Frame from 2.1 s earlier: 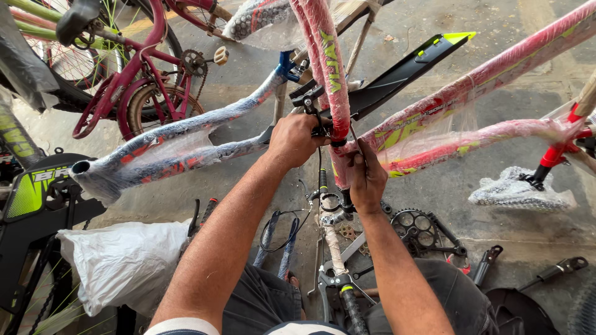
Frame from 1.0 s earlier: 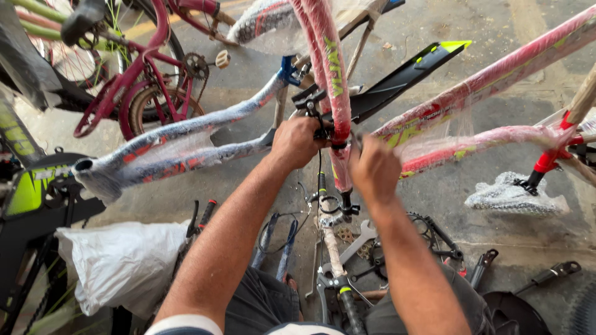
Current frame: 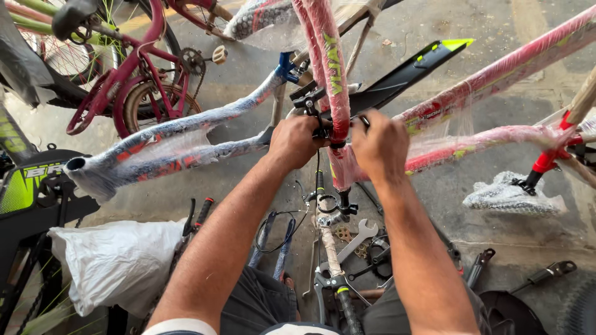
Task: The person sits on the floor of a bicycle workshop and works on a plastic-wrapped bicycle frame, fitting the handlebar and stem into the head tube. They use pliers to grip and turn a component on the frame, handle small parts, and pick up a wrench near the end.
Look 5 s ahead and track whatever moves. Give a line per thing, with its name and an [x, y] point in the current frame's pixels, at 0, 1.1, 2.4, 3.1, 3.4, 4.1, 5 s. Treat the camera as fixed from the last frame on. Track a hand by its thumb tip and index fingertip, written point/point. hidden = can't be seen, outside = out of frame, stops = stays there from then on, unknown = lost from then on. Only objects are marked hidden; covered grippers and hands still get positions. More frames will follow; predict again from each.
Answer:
small thin metal wrench: [361, 120] [357, 141] [355, 143] [351, 143] [352, 122] [352, 141] [360, 132]
right hand: [361, 121]/[361, 122] [363, 153]/[363, 146] [359, 149]/[359, 139] [354, 157]/[357, 143] [353, 130]/[360, 135] [351, 143]/[354, 139] [356, 122]/[360, 126]

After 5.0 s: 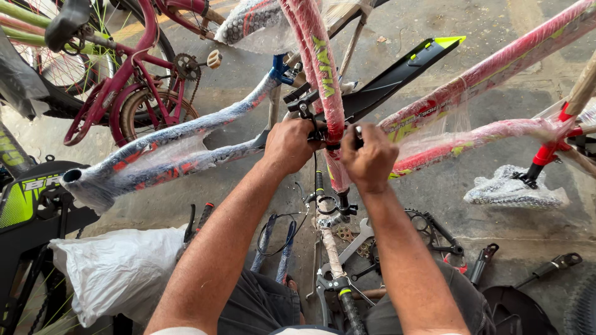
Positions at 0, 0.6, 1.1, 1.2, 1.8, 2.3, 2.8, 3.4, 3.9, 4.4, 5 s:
small thin metal wrench: [357, 131] [350, 142] [360, 135] [358, 137] [352, 125] [350, 143] [355, 129] [350, 141] [371, 150] [362, 154] [347, 138]
left hand: [325, 146]/[323, 130] [324, 146]/[323, 128] [328, 143]/[326, 126] [325, 144]/[326, 128] [328, 143]/[320, 131] [326, 146]/[321, 130] [328, 146]/[318, 135] [326, 145]/[317, 133] [334, 141]/[322, 134] [314, 79]/[295, 69] [306, 87]/[304, 90]
right hand: [353, 122]/[356, 125] [357, 154]/[356, 148] [363, 129]/[364, 130] [366, 142]/[364, 140] [352, 132]/[359, 137] [356, 153]/[355, 143] [360, 130]/[360, 126] [356, 153]/[357, 142] [370, 150]/[372, 149] [368, 160]/[366, 153] [353, 154]/[354, 140]

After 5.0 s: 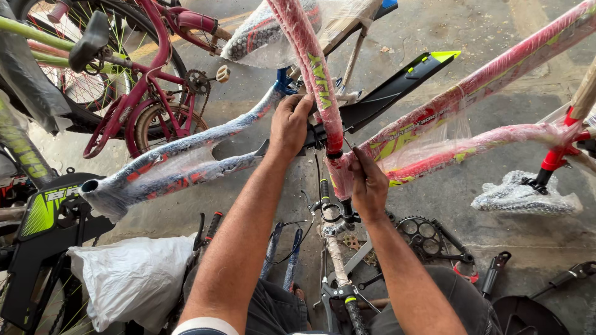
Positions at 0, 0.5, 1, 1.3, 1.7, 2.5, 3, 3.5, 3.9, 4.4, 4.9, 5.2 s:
small thin metal wrench: [350, 146] [355, 140] [354, 150] [353, 147] [359, 131] [372, 146] [353, 151] [356, 147] [363, 150] [349, 146] [350, 137] [350, 134]
right hand: [356, 162]/[357, 148] [354, 145]/[362, 145] [361, 162]/[360, 152] [354, 159]/[356, 147] [358, 138]/[365, 140] [378, 144]/[376, 146] [355, 160]/[357, 152] [355, 146]/[357, 144] [370, 153]/[370, 149] [349, 163]/[353, 146] [348, 158]/[352, 138] [341, 160]/[350, 134]

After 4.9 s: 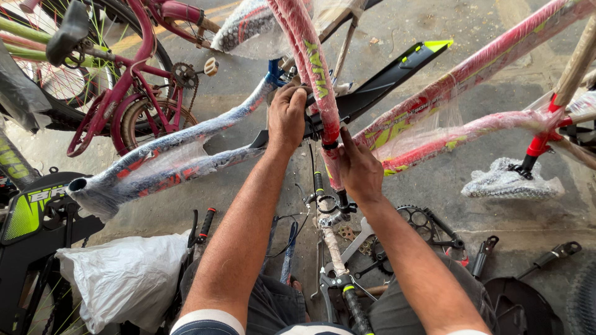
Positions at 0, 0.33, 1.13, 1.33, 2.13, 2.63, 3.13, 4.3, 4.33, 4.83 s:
pink plastic-wrapped bicycle frame with handlebar: [401, 115] [402, 117] [403, 118] [401, 117] [413, 130] [424, 144] [476, 141] outside outside outside
right hand: [342, 150]/[346, 129] [335, 152]/[344, 126] [334, 152]/[345, 123] [339, 149]/[342, 127] [363, 262]/[366, 253] [328, 260]/[336, 250] [330, 262]/[346, 251] [463, 207]/[476, 201] [466, 207]/[479, 202] [466, 199]/[476, 200]

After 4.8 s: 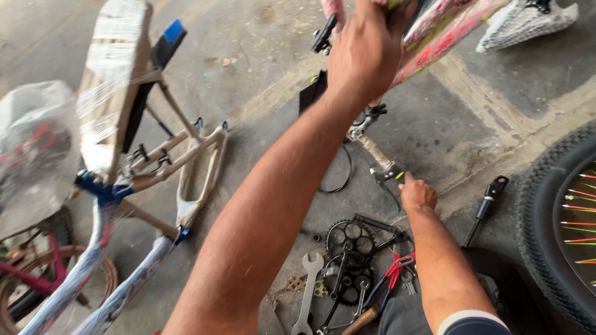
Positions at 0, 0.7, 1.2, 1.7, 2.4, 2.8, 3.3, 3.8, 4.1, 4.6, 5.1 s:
pink plastic-wrapped bicycle frame with handlebar: [430, 23] [418, 22] [367, 28] [332, 32] [328, 29] stops
left hand: [401, 12]/[379, 13] outside unknown
right hand: [394, 176]/[404, 171] [431, 223]/[435, 172] [433, 223]/[433, 176] [434, 235]/[438, 186] [439, 232]/[444, 186] stops

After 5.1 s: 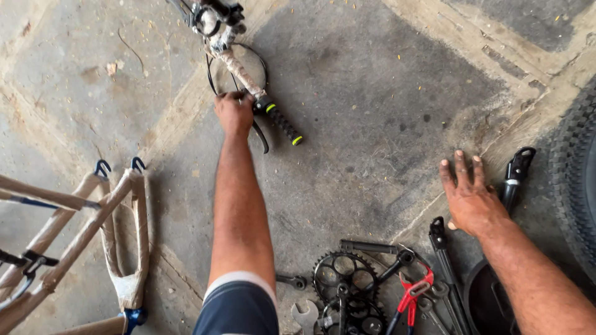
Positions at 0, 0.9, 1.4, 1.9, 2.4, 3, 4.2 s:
blue plastic-wrapped bicycle frame with saddle: [51, 279] [51, 279] [51, 279] outside outside outside [306, 276]
left hand: [251, 91]/[242, 89] outside outside outside outside outside outside
right hand: [454, 220]/[444, 162] [458, 201]/[453, 132] [427, 196]/[411, 175] [490, 192]/[504, 148] [112, 319]/[143, 233] [87, 285]/[112, 248] outside

